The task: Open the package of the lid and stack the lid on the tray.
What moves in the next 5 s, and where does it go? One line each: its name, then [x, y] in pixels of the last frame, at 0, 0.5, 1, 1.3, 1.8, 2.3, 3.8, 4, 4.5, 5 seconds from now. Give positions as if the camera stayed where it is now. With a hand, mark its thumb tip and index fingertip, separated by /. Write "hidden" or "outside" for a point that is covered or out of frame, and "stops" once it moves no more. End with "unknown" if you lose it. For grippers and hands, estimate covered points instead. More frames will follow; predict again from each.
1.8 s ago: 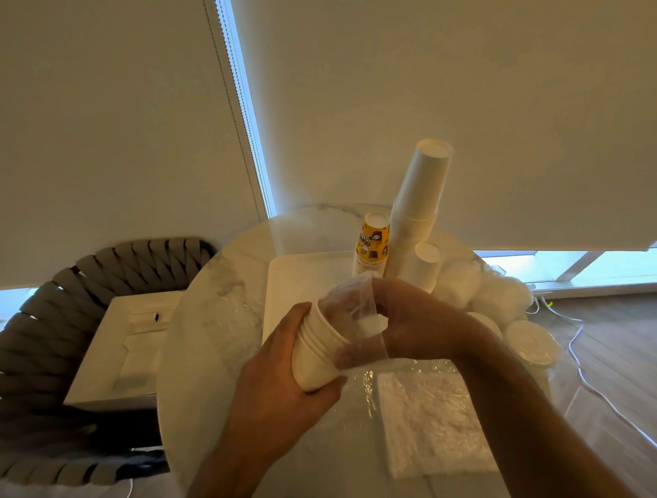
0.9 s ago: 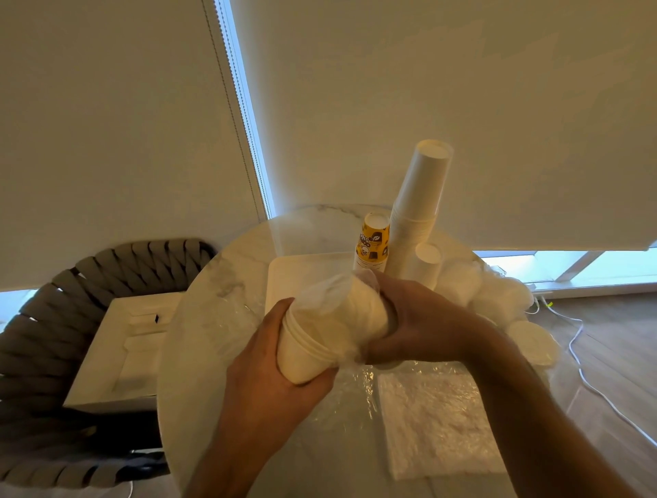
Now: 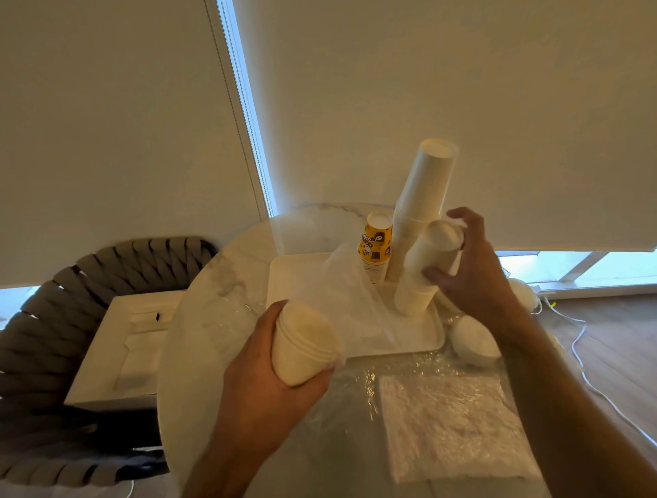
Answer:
white paper cups: [432, 253] [424, 267] [426, 265] [428, 262] [428, 262] [428, 262] [428, 262] [428, 262] hidden hidden
white paper cups: [307, 335] [312, 336] [326, 343] [329, 349] [327, 353] [329, 352] [368, 310] [374, 309] [410, 282] [442, 229]
white paper cup: [300, 358] [304, 360] [317, 363] [317, 369] [314, 373] [315, 371] [300, 351] [312, 346] stops
clear plastic cup bag: [339, 308] [341, 306] [355, 315] [348, 325] [350, 342] [351, 341] [332, 321] [330, 316] stops
left hand: [342, 379]/[297, 305] [344, 381]/[302, 307] [357, 388]/[322, 318] [358, 396]/[326, 324] [354, 408]/[330, 335] [355, 401]/[335, 336] [337, 374]/[299, 312] [349, 369]/[307, 306] [334, 369]/[299, 310] [335, 376]/[300, 312]
right hand: [419, 274]/[447, 215] [439, 281]/[428, 250] [394, 283]/[377, 280] [358, 316]/[361, 303] [345, 374]/[325, 338] [342, 375]/[327, 340] [379, 342]/[364, 286] [362, 350]/[349, 284] [391, 301]/[402, 253] [433, 240]/[459, 201]

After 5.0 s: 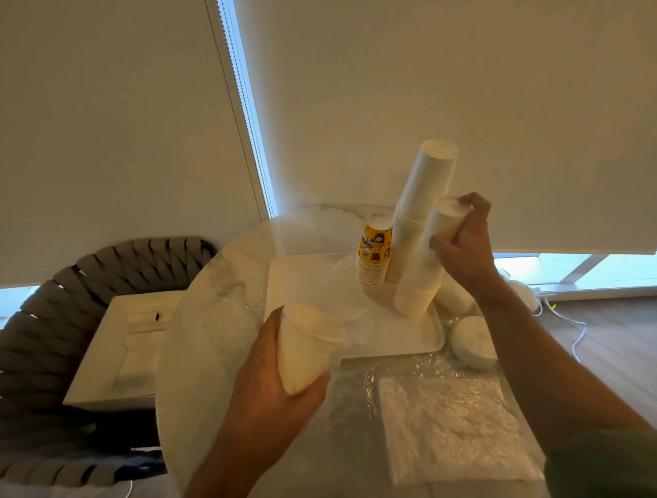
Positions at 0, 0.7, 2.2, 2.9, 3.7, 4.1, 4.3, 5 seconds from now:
white paper cups: [441, 230] hidden [427, 271] [427, 271] hidden hidden hidden hidden
white paper cup: [306, 348] [311, 349] [340, 331] [438, 236] [425, 263] [424, 260] [424, 260] hidden
clear plastic cup bag: [326, 318] [339, 310] [313, 346] [306, 347] [300, 331] [294, 292] [298, 274] [306, 294]
left hand: [334, 378]/[299, 314] [326, 379]/[311, 316] [330, 381]/[308, 308] [299, 349]/[298, 321] [297, 340]/[284, 300] [288, 302]/[266, 258] [293, 305]/[261, 254] [221, 267]/[251, 283]
right hand: [432, 242]/[459, 202] [386, 277]/[373, 274] [354, 340]/[347, 296] [418, 247]/[448, 210] [438, 265]/[411, 247] [361, 284]/[364, 266] [319, 305]/[327, 290] [354, 258]/[347, 248]

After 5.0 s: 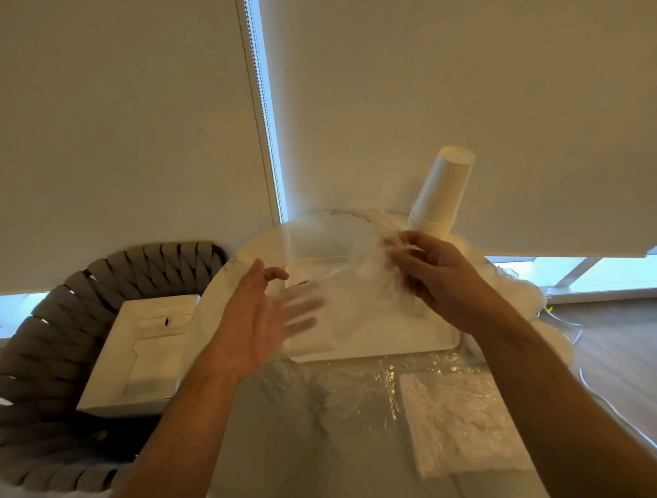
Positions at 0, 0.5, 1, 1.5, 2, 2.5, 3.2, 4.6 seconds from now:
clear plastic cup bag: [349, 287] [339, 297] [359, 302] [382, 299] [370, 299] [373, 294] [370, 293] [361, 317]
left hand: [274, 261]/[293, 279] [260, 273]/[262, 247] [275, 271]/[278, 252] [344, 311]/[344, 297] [300, 274]/[312, 268] [306, 292]/[310, 270] [293, 331]/[296, 234] [281, 366]/[293, 256]
right hand: [395, 253]/[383, 245] [408, 269]/[399, 234] [421, 292]/[404, 233] [417, 290]/[403, 223] [444, 322]/[431, 246] [450, 308]/[442, 249] [453, 329]/[445, 247] [437, 372]/[445, 266]

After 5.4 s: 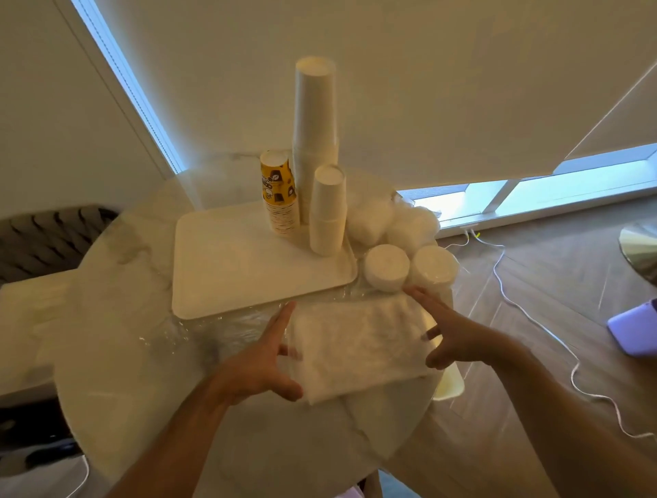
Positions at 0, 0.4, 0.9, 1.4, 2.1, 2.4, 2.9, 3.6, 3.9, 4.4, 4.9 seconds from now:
stack of plastic lids: [435, 268] [435, 268] [435, 268] [435, 268] [435, 268] [435, 268] [435, 268] [459, 267] [396, 273] [312, 272] [227, 255]
clear plastic lid wrapper: [435, 271] [435, 271] [435, 271] [435, 271] [435, 271] [435, 271] [435, 271] [452, 273] [390, 275] [280, 272] [182, 259]
left hand: [302, 400]/[299, 300] [318, 397]/[309, 304] [318, 383]/[306, 310] [350, 367]/[353, 326] [329, 398]/[337, 327] [334, 383]/[332, 330] [347, 373]/[342, 335] [361, 349]/[346, 319] [355, 278]/[369, 279] [238, 261]/[218, 247] [146, 271]/[144, 273]
right hand: [429, 368]/[402, 292] [399, 343]/[387, 311] [390, 345]/[382, 320] [391, 353]/[383, 316] [414, 380]/[384, 307] [413, 354]/[389, 302] [432, 266]/[447, 276] [462, 271]/[457, 264] [408, 274]/[393, 256] [308, 269]/[312, 249] [229, 249]/[238, 239]

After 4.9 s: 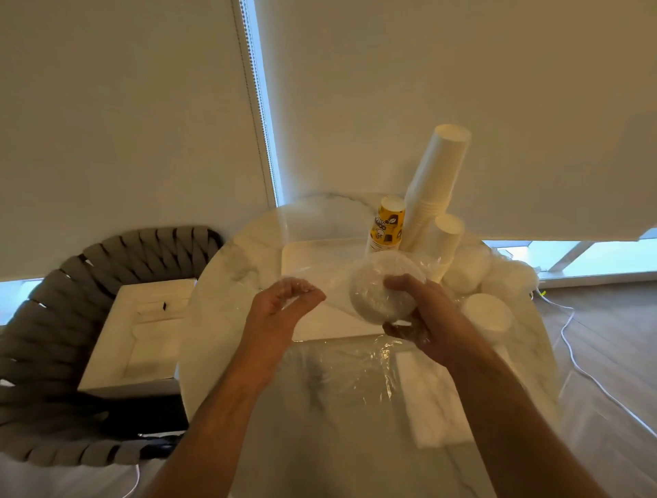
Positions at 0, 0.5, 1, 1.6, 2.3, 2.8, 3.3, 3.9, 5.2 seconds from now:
stack of plastic lids: [386, 287] [371, 273] [362, 272] [345, 274] [319, 279] [324, 280] [337, 285] [330, 297] [321, 320]
clear plastic lid wrapper: [359, 287] [334, 284] [350, 276] [356, 270] [356, 267] [350, 272] [344, 285] [333, 296] [336, 319]
left hand: [328, 294]/[320, 295] [274, 291]/[321, 292] [361, 280]/[351, 277] [343, 275]/[333, 259] [327, 273]/[305, 259] [327, 281]/[326, 261] [337, 293]/[346, 266] [331, 287]/[293, 251] [320, 314]/[302, 284]
right hand: [383, 283]/[384, 274] [368, 266]/[369, 260] [360, 267]/[380, 232] [407, 235]/[391, 243] [379, 268]/[399, 226] [357, 280]/[381, 277] [340, 303]/[333, 282] [328, 327]/[330, 253] [359, 307]/[369, 280]

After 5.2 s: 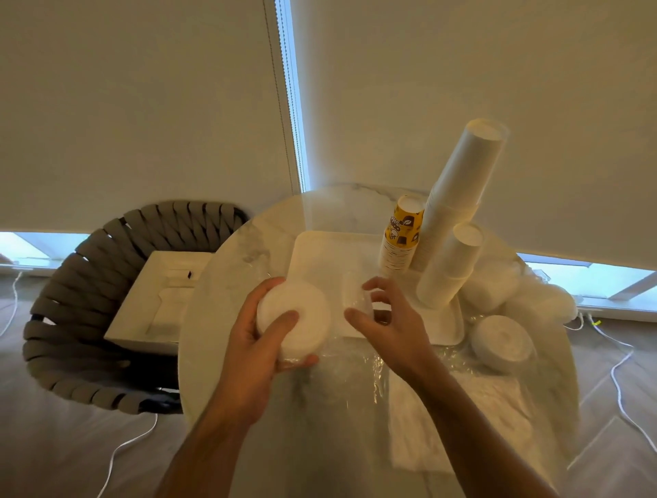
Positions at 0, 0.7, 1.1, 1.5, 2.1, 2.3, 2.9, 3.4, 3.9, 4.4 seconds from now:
stack of plastic lids: [294, 320] [223, 329] [221, 326] [221, 327] [202, 326] [193, 322] [188, 322] [192, 325] [217, 326] [221, 328]
clear plastic lid wrapper: [308, 322] [228, 333] [227, 330] [224, 333] [208, 330] [199, 329] [197, 331] [199, 334] [221, 332] [227, 333]
translucent plastic lid: [356, 304] [302, 308] hidden hidden hidden [300, 312] [300, 312] [300, 312] hidden hidden
translucent plastic lid: hidden hidden hidden [236, 315] [234, 297] [288, 278] [307, 308] [300, 308] hidden hidden
left hand: [296, 313]/[283, 280] [228, 328]/[212, 299] [234, 323]/[213, 291] [236, 323]/[220, 291] [213, 316]/[204, 288] [202, 317]/[188, 291] [192, 320]/[189, 294] [196, 324]/[191, 297] [227, 326]/[216, 293] [232, 331]/[221, 295]
right hand: [343, 312]/[362, 284] [294, 321]/[304, 306] [250, 296]/[248, 283] [235, 312]/[242, 293] [249, 289]/[257, 285] [296, 269]/[307, 261] [312, 309]/[327, 297] [304, 293]/[319, 282] [233, 313]/[236, 295] [242, 314]/[249, 301]

